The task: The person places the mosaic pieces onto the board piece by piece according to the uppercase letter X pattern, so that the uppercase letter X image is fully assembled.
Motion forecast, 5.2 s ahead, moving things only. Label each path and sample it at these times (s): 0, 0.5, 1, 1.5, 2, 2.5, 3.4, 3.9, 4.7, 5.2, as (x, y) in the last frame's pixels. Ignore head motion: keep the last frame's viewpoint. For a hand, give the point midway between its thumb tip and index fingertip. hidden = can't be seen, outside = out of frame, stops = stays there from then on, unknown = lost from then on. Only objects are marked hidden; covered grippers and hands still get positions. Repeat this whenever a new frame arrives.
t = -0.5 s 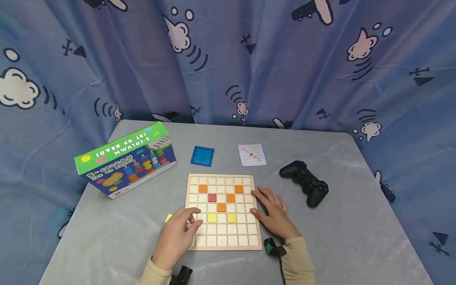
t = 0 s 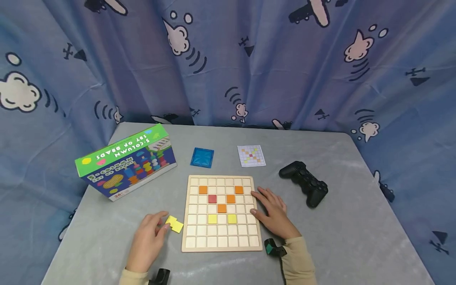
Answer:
yellow square mosaic tile: (171, 221) (170, 223) (165, 227) (178, 222) (197, 228) (200, 230) stops
yellow square mosaic tile: (177, 226) (177, 226) (177, 226) (177, 226) (177, 226) (177, 226) (177, 226) (176, 227) (174, 227) (194, 212)
left hand: (178, 218) (181, 222) (177, 226) (188, 221) (208, 227) (210, 231) (212, 230) (193, 218) (184, 228) (203, 211)

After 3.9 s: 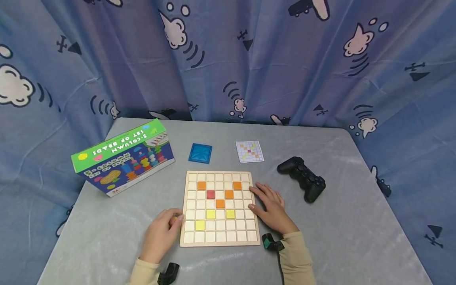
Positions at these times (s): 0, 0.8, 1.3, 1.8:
yellow square mosaic tile: (174, 222) (172, 223) (192, 208) (234, 215)
left hand: (191, 214) (182, 224) (201, 207) (241, 215)

